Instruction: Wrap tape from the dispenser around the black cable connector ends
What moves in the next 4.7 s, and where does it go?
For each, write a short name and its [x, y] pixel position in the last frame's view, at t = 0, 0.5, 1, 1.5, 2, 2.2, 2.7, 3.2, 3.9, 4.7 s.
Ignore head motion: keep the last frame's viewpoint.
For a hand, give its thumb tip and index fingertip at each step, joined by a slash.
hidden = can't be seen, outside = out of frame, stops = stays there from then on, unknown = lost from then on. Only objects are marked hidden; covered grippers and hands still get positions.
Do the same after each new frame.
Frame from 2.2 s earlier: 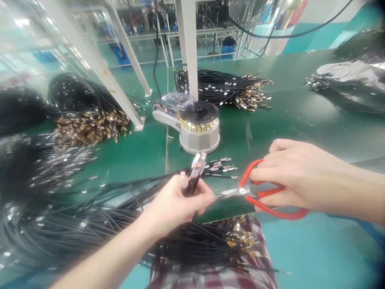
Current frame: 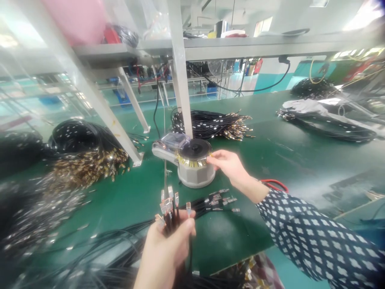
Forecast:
bunch of black cables with silver connectors: [173, 221] [172, 221] [174, 221] [178, 223] [180, 225] [180, 223] [179, 229] [175, 225] [177, 224] [180, 227]
single black cable with connector: [189, 215] [190, 215] [191, 216] [196, 220] [198, 223] [198, 223] [195, 222] [192, 222] [193, 223] [202, 232]
piece of yellow tape: hidden [207, 163] [206, 167] [201, 211] [199, 217] [199, 217] [195, 218] [192, 217] [194, 219] [204, 221]
piece of yellow tape: [209, 156] [210, 155] [210, 157] [205, 178] [199, 202] [199, 202] [198, 199] [198, 200] [192, 202] [195, 196]
left hand: [196, 217]/[191, 216] [196, 217]/[192, 216] [196, 219]/[192, 215] [201, 221]/[195, 213] [203, 225]/[198, 216] [202, 225]/[198, 216] [200, 225]/[193, 225] [195, 223]/[189, 228] [197, 222]/[194, 230] [200, 228]/[198, 229]
right hand: [207, 158]/[211, 159] [207, 161]/[212, 156] [206, 170]/[210, 163] [201, 220]/[207, 223] [201, 220]/[207, 223] [201, 219]/[207, 222] [199, 219]/[205, 225] [199, 211]/[198, 215] [194, 215]/[199, 223] [203, 213]/[201, 221]

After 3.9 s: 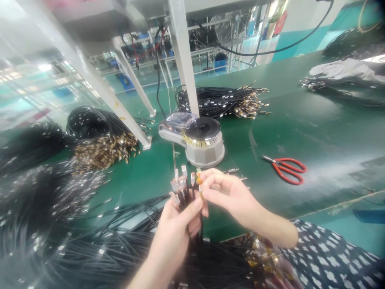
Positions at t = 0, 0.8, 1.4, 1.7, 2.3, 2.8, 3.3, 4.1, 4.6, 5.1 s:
bunch of black cables with silver connectors: [185, 199] [188, 202] [186, 199] [199, 206] [195, 206] [195, 207] [194, 207] [186, 207] stops
single black cable with connector: [202, 199] [210, 207] [208, 206] [210, 204] [214, 200] [215, 202] [214, 202] [208, 199] stops
piece of yellow tape: [202, 195] [212, 197] [215, 196] [217, 195] [221, 193] [217, 196] [215, 197] [208, 195] [206, 197] [206, 197]
piece of yellow tape: [199, 180] [203, 174] [210, 169] [213, 166] [219, 180] hidden hidden hidden hidden [210, 178]
left hand: [205, 197]/[202, 205] [208, 203]/[207, 204] [204, 195]/[208, 197] [221, 208]/[215, 209] [217, 203]/[214, 194] [217, 204]/[215, 194] [216, 203]/[215, 194] [208, 201]/[200, 191] [211, 204]/[203, 193] [208, 200]/[205, 207]
right hand: [201, 191]/[207, 199] [210, 190]/[210, 197] [212, 182]/[216, 193] [213, 190]/[219, 198] [221, 199]/[229, 187] [221, 200]/[228, 188] [219, 197]/[226, 188] [210, 194]/[214, 197] [207, 196]/[211, 201] [209, 199]/[215, 206]

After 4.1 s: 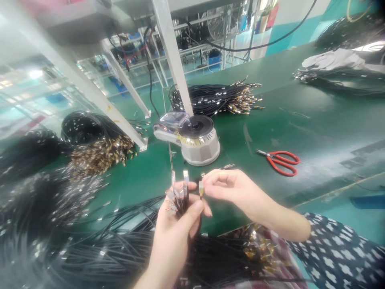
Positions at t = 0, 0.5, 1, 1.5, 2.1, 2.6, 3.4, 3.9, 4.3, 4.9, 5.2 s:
bunch of black cables with silver connectors: [181, 205] [180, 205] [179, 204] [182, 202] [190, 197] [194, 198] [193, 198] [191, 197] [130, 194] [202, 208] [198, 212]
single black cable with connector: [202, 196] [200, 200] [199, 197] [198, 200] [223, 211] [229, 214] [228, 213] [227, 210] hidden hidden hidden
single black cable with connector: hidden hidden hidden hidden hidden hidden [208, 186] [205, 182] [144, 175] [218, 197] [217, 199]
piece of yellow tape: [202, 192] [199, 194] [199, 194] [198, 196] [228, 204] [234, 209] [233, 208] [231, 204] hidden hidden hidden
piece of yellow tape: hidden hidden [202, 175] hidden hidden hidden [203, 167] [215, 171] [249, 215] [234, 195] [224, 200]
left hand: [202, 198]/[195, 188] [204, 200]/[197, 190] [202, 196]/[199, 203] [204, 200]/[199, 205] [205, 190]/[215, 193] [214, 191]/[214, 198] [213, 190]/[214, 195] [210, 187]/[209, 191] [164, 180]/[167, 185] [222, 202]/[220, 196] [220, 204]/[217, 191]
right hand: [202, 190]/[207, 194] [199, 193]/[204, 197] [201, 195]/[207, 201] [198, 202]/[201, 199] [204, 173]/[205, 179] [208, 179]/[214, 188] [209, 180]/[213, 189] [228, 179]/[220, 196] [265, 255]/[258, 257] [236, 200]/[241, 186] [226, 202]/[220, 181]

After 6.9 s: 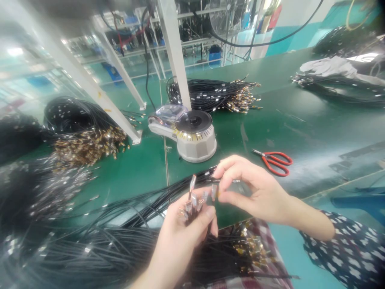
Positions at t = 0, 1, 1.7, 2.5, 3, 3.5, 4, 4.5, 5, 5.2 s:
bunch of black cables with silver connectors: [194, 211] [186, 209] [188, 208] [188, 209] [182, 199] [183, 200] [182, 201] [182, 200] [191, 201] [189, 196]
single black cable with connector: [214, 198] [206, 194] [206, 193] [206, 192] [209, 201] [201, 190] [205, 195] [201, 191] [231, 221] [229, 206]
piece of yellow tape: [219, 193] [213, 187] [208, 191] [206, 190] [207, 190] [201, 188] [204, 191] [201, 191] [237, 217] [234, 202]
left hand: [216, 202]/[215, 187] [209, 197]/[206, 187] [211, 198]/[207, 186] [210, 198]/[207, 186] [203, 189]/[205, 192] [208, 194]/[202, 196] [207, 193]/[205, 201] [206, 195]/[198, 199] [216, 207]/[213, 208] [211, 194]/[209, 197]
right hand: [220, 195]/[224, 192] [215, 190]/[219, 195] [209, 192]/[216, 197] [207, 190]/[214, 193] [209, 190]/[216, 197] [216, 175]/[207, 179] [206, 187]/[214, 198] [204, 189]/[209, 194] [220, 188]/[220, 195] [224, 176]/[218, 184]

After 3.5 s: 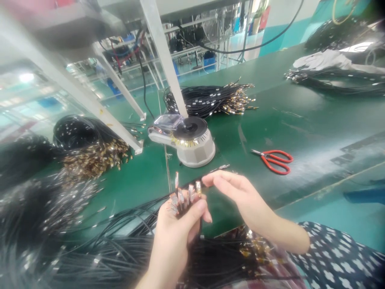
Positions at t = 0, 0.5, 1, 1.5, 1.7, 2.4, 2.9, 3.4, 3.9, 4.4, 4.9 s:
bunch of black cables with silver connectors: [183, 206] [182, 207] [181, 206] [189, 206] [188, 202] [166, 207] [170, 210] [173, 201] stops
single black cable with connector: [199, 195] [202, 200] [199, 196] [229, 223] [226, 209] [246, 248] hidden hidden hidden hidden hidden
piece of yellow tape: [199, 193] [202, 195] [199, 196] [234, 220] [231, 204] hidden hidden hidden hidden hidden hidden
left hand: [205, 198]/[201, 201] [205, 197]/[204, 205] [204, 200]/[198, 204] [213, 210]/[212, 212] [209, 198]/[208, 201] [184, 195]/[189, 191] [192, 199]/[196, 202] [192, 194]/[194, 199] [189, 191]/[192, 201] [189, 191]/[191, 201] [189, 192]/[192, 204]
right hand: [212, 180]/[205, 184] [202, 191]/[210, 202] [201, 194]/[206, 198] [216, 192]/[217, 199] [219, 180]/[215, 188] [248, 249]/[248, 252] [183, 185]/[189, 193] [183, 175]/[188, 181] [191, 138]/[194, 144] [186, 142]/[197, 141] [185, 147]/[192, 142]

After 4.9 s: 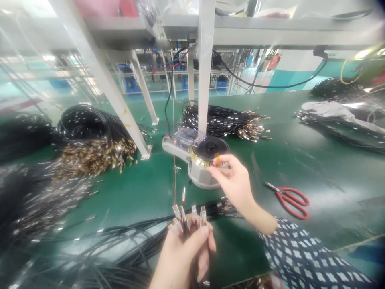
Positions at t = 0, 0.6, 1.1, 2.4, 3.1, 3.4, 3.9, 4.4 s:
bunch of black cables with silver connectors: [188, 226] [187, 229] [188, 233] [198, 245] [199, 246] [199, 249] [198, 253] [198, 254]
piece of yellow tape: [217, 161] [226, 173] [218, 159] [237, 251] [237, 225] [229, 228] [223, 237] [220, 237]
left hand: [210, 223]/[210, 239] [210, 225]/[209, 233] [214, 231]/[212, 238] [226, 244]/[219, 241] [225, 242]/[217, 232] [225, 245]/[217, 226] [227, 247]/[219, 229] [219, 241]/[217, 237]
right hand: [210, 168]/[216, 164] [226, 187]/[222, 177] [212, 170]/[217, 162] [234, 223]/[239, 254] [239, 233]/[241, 244] [231, 241]/[234, 243] [225, 240]/[233, 248] [224, 238]/[232, 250]

